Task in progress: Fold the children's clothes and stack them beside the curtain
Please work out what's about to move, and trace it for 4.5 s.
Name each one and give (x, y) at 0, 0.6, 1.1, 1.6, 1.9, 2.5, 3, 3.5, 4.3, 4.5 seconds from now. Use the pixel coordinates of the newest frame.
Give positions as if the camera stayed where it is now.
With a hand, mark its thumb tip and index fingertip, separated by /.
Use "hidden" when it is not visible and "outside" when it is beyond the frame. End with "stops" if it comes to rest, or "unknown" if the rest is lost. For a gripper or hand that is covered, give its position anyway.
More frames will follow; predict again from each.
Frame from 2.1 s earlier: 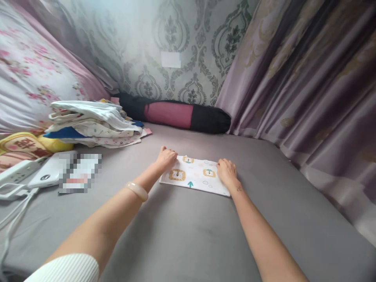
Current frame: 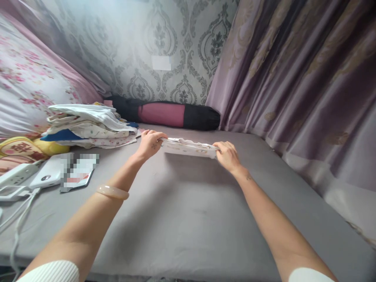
white lion-print baby garment: (189, 148) (185, 165) (185, 168) stops
left hand: (161, 141)/(167, 139) (154, 167)/(165, 165) (151, 176)/(160, 177) (184, 163)/(186, 159) (185, 164)/(186, 159) (179, 161)/(175, 158) (171, 161)/(165, 155) (170, 159)/(169, 153) (177, 162)/(174, 156) (181, 166)/(178, 159)
right hand: (218, 151)/(212, 148) (216, 175)/(208, 174) (216, 182)/(208, 181) (187, 166)/(187, 158) (187, 166)/(187, 158) (196, 163)/(197, 158) (203, 163)/(208, 158) (203, 162)/(206, 156) (198, 162)/(202, 156) (196, 163)/(199, 158)

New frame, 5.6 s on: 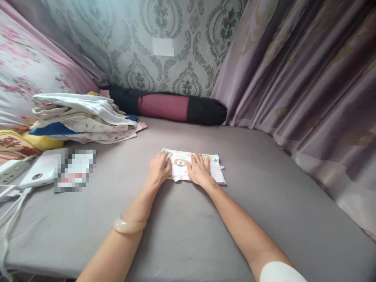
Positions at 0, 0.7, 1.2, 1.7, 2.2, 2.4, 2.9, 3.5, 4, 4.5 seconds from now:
left hand: (169, 160)/(170, 155) (156, 155)/(158, 154) (156, 154)/(158, 153) (154, 152)/(155, 152) (153, 152)/(155, 151) (150, 151)/(153, 150) (151, 151)/(153, 150) (168, 163)/(174, 155) (168, 163)/(175, 157) (181, 167)/(182, 162)

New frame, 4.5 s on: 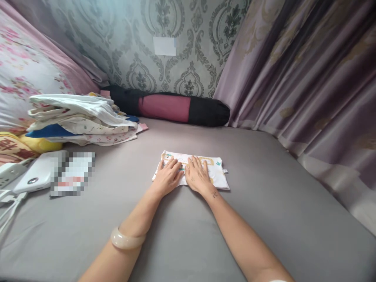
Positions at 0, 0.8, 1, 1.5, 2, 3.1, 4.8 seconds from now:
white lion-print baby garment: (189, 170) (188, 171) (188, 170) (187, 171) (187, 170) (186, 168) (268, 174)
left hand: (182, 171)/(183, 165) (182, 172)/(183, 166) (182, 172)/(183, 166) (182, 172)/(183, 166) (182, 172)/(183, 166) (162, 162)/(159, 165) (270, 175)/(260, 175)
right hand: (187, 167)/(189, 158) (196, 167)/(198, 159) (200, 165)/(201, 158) (204, 165)/(208, 158) (208, 162)/(215, 158) (223, 168)/(224, 175) unknown

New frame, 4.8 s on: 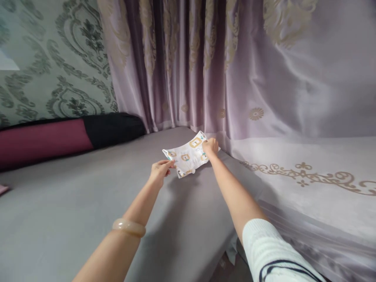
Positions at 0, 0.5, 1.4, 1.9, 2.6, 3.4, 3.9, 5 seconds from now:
white lion-print baby garment: (188, 157) (202, 155) stops
left hand: (177, 160)/(174, 164) (192, 158)/(189, 163) (170, 177)/(166, 178) (124, 204)/(122, 206) (109, 214)/(109, 214) (108, 212)/(109, 213) outside outside

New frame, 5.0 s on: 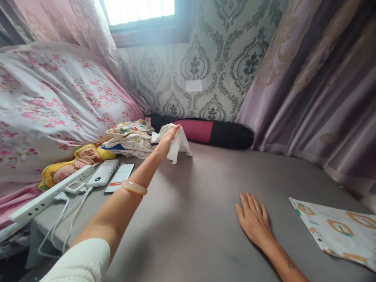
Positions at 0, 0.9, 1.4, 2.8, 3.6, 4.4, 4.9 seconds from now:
white buttoned baby shirt: (175, 141) (204, 172) (212, 177) (226, 203) (230, 153) (233, 165) (212, 170)
left hand: (175, 127)/(181, 126) (217, 184)/(220, 184) (216, 185)/(210, 174) (196, 172)/(195, 174) (200, 125)/(200, 126) (209, 131)/(203, 130) unknown
right hand: (238, 206)/(241, 196) (236, 175)/(233, 168) (239, 179)/(229, 174) (252, 181)/(244, 181) (270, 138)/(266, 139) (275, 143)/(268, 142) (271, 144)/(265, 143)

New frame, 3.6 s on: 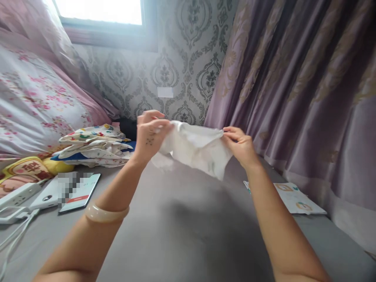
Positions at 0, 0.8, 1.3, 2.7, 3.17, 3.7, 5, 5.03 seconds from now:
white buttoned baby shirt: (194, 147) (196, 156) (182, 163) (193, 148) (191, 162) (188, 163) (184, 218) (184, 218)
left hand: (170, 127)/(170, 127) (178, 132)/(173, 131) unknown
right hand: (221, 135)/(220, 136) (224, 138)/(221, 138) (221, 138)/(218, 139) (221, 127)/(220, 131) (219, 131)/(217, 131) (222, 141)/(221, 141) (199, 176)/(198, 177) (198, 176)/(197, 177)

